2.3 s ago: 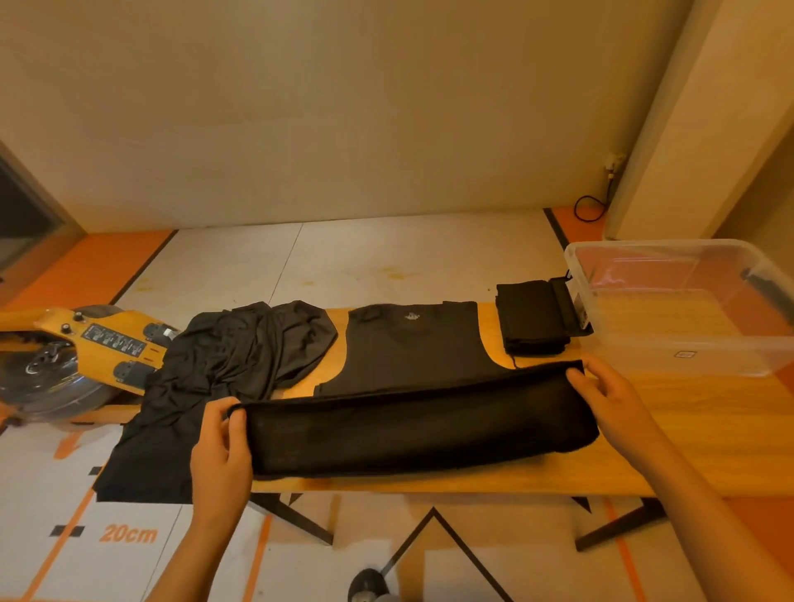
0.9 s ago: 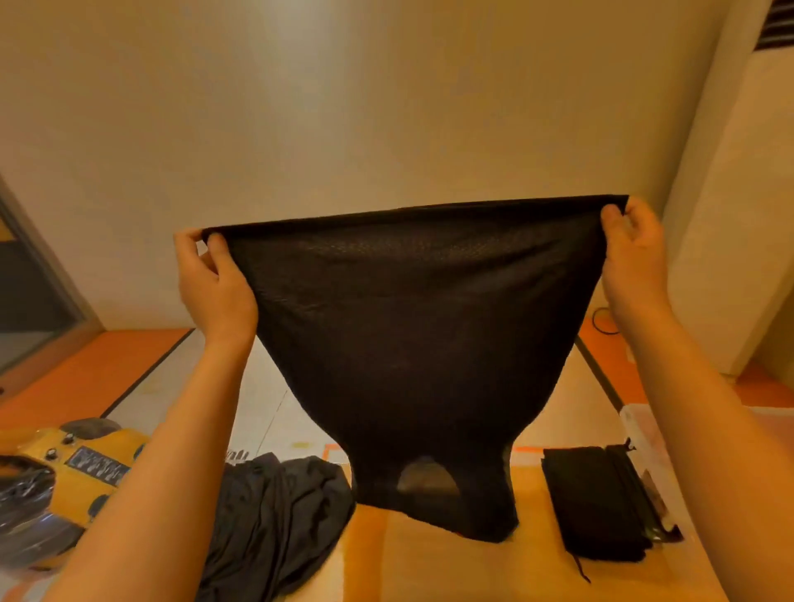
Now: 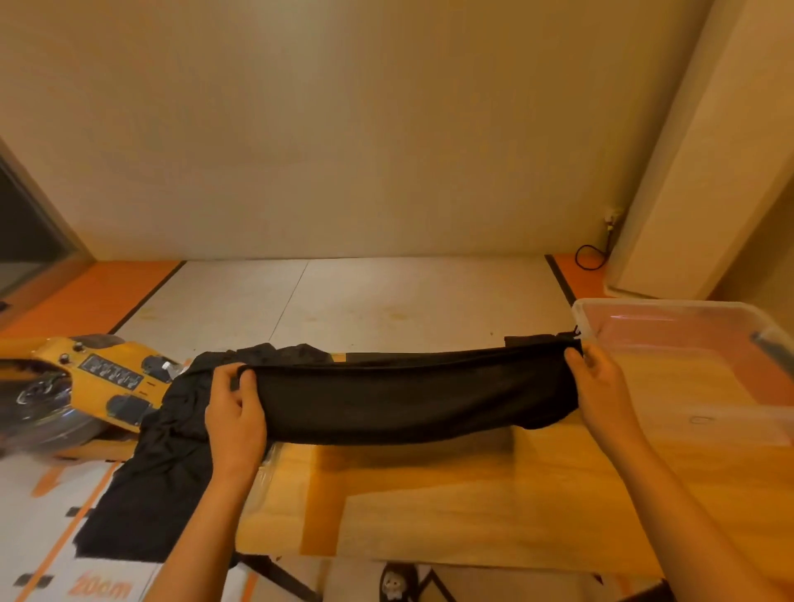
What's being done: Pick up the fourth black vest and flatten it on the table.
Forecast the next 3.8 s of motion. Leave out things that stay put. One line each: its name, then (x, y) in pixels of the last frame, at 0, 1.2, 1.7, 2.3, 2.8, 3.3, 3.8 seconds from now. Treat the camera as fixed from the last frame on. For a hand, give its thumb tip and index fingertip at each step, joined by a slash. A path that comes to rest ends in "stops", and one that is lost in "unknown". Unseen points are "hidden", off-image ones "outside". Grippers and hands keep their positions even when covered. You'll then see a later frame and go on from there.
black sleeveless vest: (412, 395) (418, 493) (414, 442) (403, 413) (414, 431) (421, 469) (416, 460)
left hand: (247, 368)/(253, 366) (257, 490)/(266, 497) (289, 386)/(292, 395) (359, 423)/(347, 398) (363, 503)/(355, 477) (313, 597)/(349, 515) (304, 535)/(319, 502)
right hand: (565, 347)/(553, 355) (569, 488)/(553, 490) (522, 360)/(529, 390) (442, 419)/(449, 395) (471, 477)/(483, 466) outside/(486, 511) (511, 529)/(494, 488)

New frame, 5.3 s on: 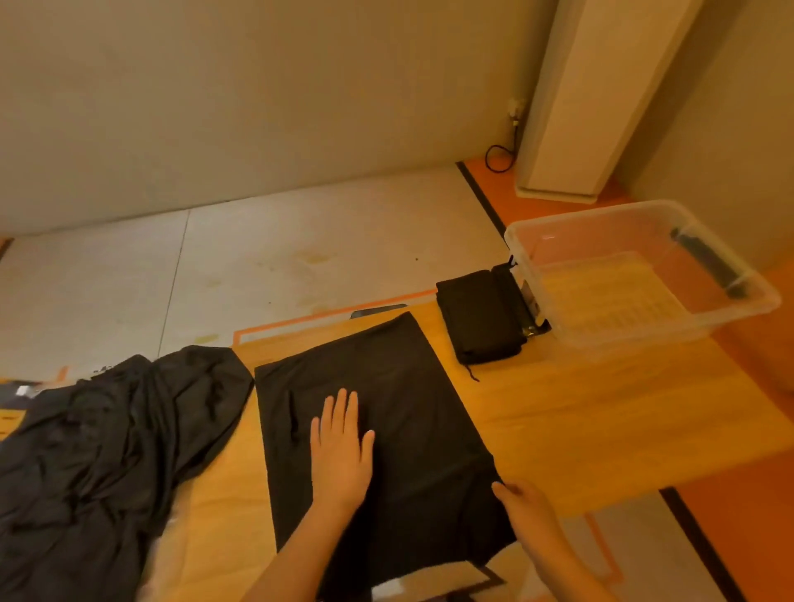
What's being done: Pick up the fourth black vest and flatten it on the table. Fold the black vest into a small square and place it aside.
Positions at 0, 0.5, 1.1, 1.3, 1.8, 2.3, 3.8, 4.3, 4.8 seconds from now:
black sleeveless vest: (375, 447) (371, 448) (367, 425) (365, 424) (371, 429) (371, 432) (372, 467) (355, 414) (358, 414)
left hand: (369, 425)/(348, 389) (332, 464)/(304, 436) (319, 411)/(299, 383) (296, 430)/(271, 401) (321, 533)/(295, 495) (345, 580)/(299, 530) (267, 560)/(286, 556) (254, 393)/(262, 401) (257, 394)/(251, 399)
right hand: (493, 484)/(487, 484) (405, 449)/(404, 407) (395, 413)/(401, 375) (396, 426)/(400, 388) (419, 470)/(420, 439) (428, 556)/(434, 499) (475, 482)/(459, 489) (404, 335)/(399, 335) (420, 335)/(421, 324)

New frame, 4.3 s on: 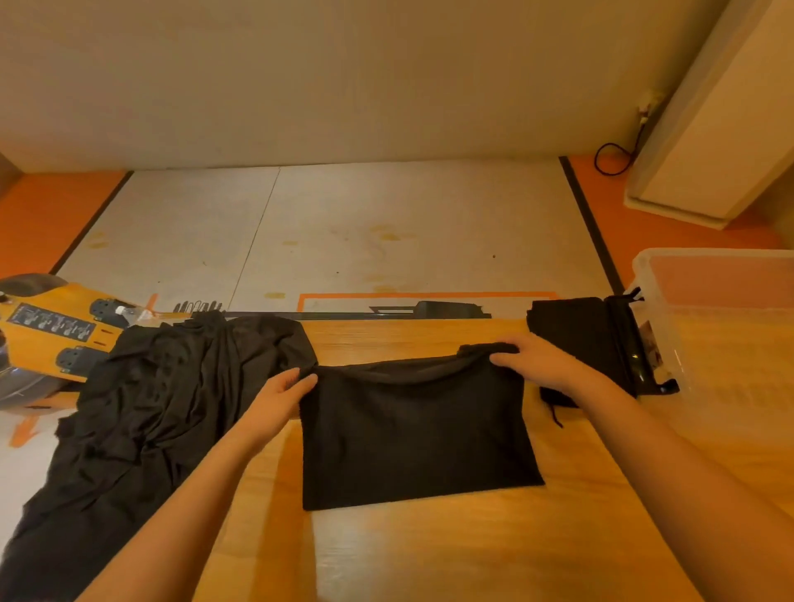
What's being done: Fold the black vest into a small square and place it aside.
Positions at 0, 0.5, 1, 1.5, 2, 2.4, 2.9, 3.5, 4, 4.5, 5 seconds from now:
black sleeveless vest: (417, 429) (417, 425) (416, 423) (415, 420) (414, 421) (412, 423) (411, 425) (414, 423) (415, 423) (414, 428) (430, 450)
left hand: (317, 380)/(324, 389) (318, 376)/(312, 380) (411, 416)/(404, 381) (374, 395)/(340, 369) (407, 432)/(399, 395) (351, 450)/(341, 413) (344, 445)/(322, 406) (402, 388)/(394, 357) (356, 378)/(335, 350) (357, 479)/(360, 436) (395, 534)/(388, 497)
right hand: (488, 356)/(480, 353) (501, 355)/(504, 343) (417, 414)/(412, 392) (467, 378)/(480, 350) (412, 432)/(412, 402) (475, 429)/(480, 402) (482, 438)/(490, 397) (411, 389)/(413, 366) (473, 364)/(486, 334) (454, 454)/(454, 420) (509, 512)/(516, 493)

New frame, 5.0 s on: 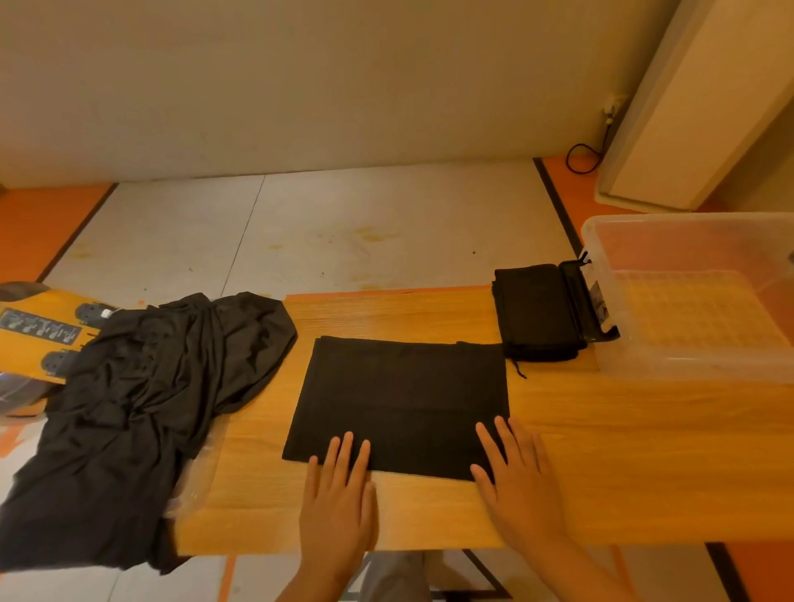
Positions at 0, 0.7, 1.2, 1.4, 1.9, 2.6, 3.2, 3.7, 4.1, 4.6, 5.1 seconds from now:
black sleeveless vest: (403, 406) (410, 430) (410, 420) (413, 431) (415, 446) (409, 396) (410, 393) (410, 391) (410, 392) (405, 389) (411, 393)
left hand: (371, 479)/(366, 451) (401, 462)/(386, 425) (415, 527)/(403, 457) (395, 548)/(397, 489) outside/(391, 549) (359, 363)/(362, 371) (359, 344)/(355, 349) (389, 380)/(381, 347) (381, 371)/(359, 341) (375, 364)/(340, 337) (394, 404)/(379, 373)
right hand: (476, 453)/(485, 443) (419, 455)/(414, 426) (415, 524)/(419, 459) (421, 558)/(428, 483) (497, 600)/(438, 532) (449, 356)/(447, 360) (449, 338)/(457, 337) (401, 381)/(408, 356) (428, 368)/(445, 343) (429, 360)/(444, 331) (399, 404)/(408, 374)

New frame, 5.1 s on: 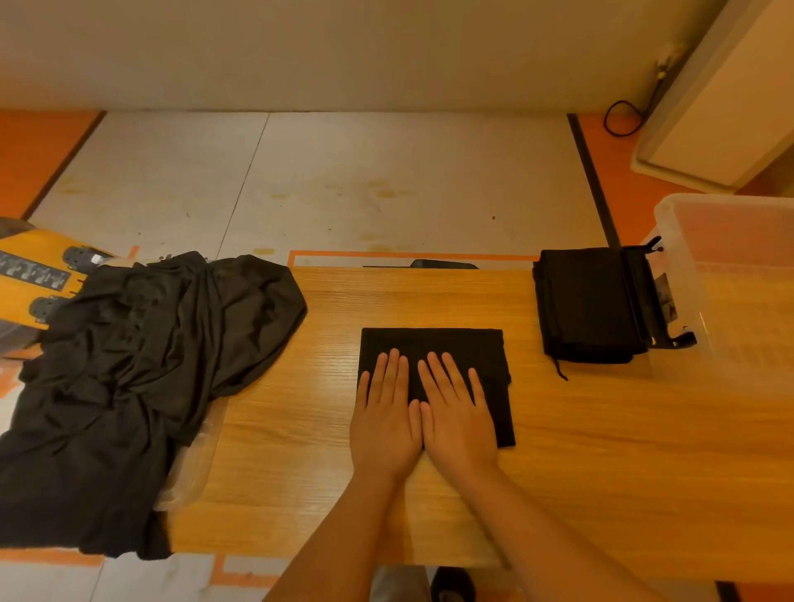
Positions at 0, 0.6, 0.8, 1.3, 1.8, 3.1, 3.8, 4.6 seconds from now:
black sleeveless vest: (434, 387) (432, 387) (429, 394) (426, 394) (429, 395) (431, 495) (430, 448) (422, 446)
left hand: (414, 399)/(399, 362) (388, 403)/(380, 365) (354, 348)/(336, 312) (424, 417)/(409, 378) (430, 463)/(426, 411) (403, 589)/(428, 545) (388, 410)/(385, 421) (387, 408)/(361, 408)
right hand: (421, 400)/(431, 365) (480, 405)/(488, 378) (463, 440)/(467, 426) (430, 390)/(432, 359) (433, 442)/(435, 396) (464, 595)/(441, 539) (459, 413)/(461, 416) (457, 414)/(466, 412)

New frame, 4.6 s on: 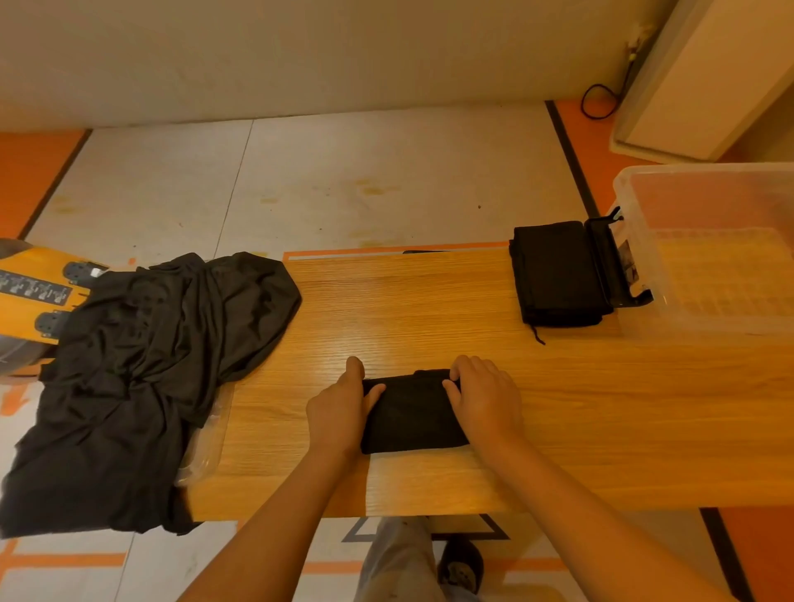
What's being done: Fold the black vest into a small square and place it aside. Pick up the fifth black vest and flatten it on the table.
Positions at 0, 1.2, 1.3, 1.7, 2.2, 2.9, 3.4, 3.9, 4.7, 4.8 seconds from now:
black sleeveless vest: (414, 411) (420, 407) (420, 409) (414, 411) (422, 412) (444, 346) (465, 302) (483, 276) (489, 289) (489, 289)
left hand: (380, 379)/(356, 381) (412, 409)/(404, 374) (413, 410)/(404, 375) (383, 413)/(367, 373) (392, 417)/(374, 366) (415, 378)/(411, 346) (447, 307)/(435, 274) (468, 291)/(456, 251) (415, 392)/(403, 353) (381, 400)/(365, 362)
right hand: (445, 380)/(453, 378) (420, 405)/(419, 374) (420, 405)/(419, 375) (439, 405)/(439, 365) (452, 446)/(454, 398) (475, 379)/(475, 351) (460, 360)/(470, 321) (488, 321)/(496, 273) (454, 426)/(462, 366) (431, 407)/(436, 352)

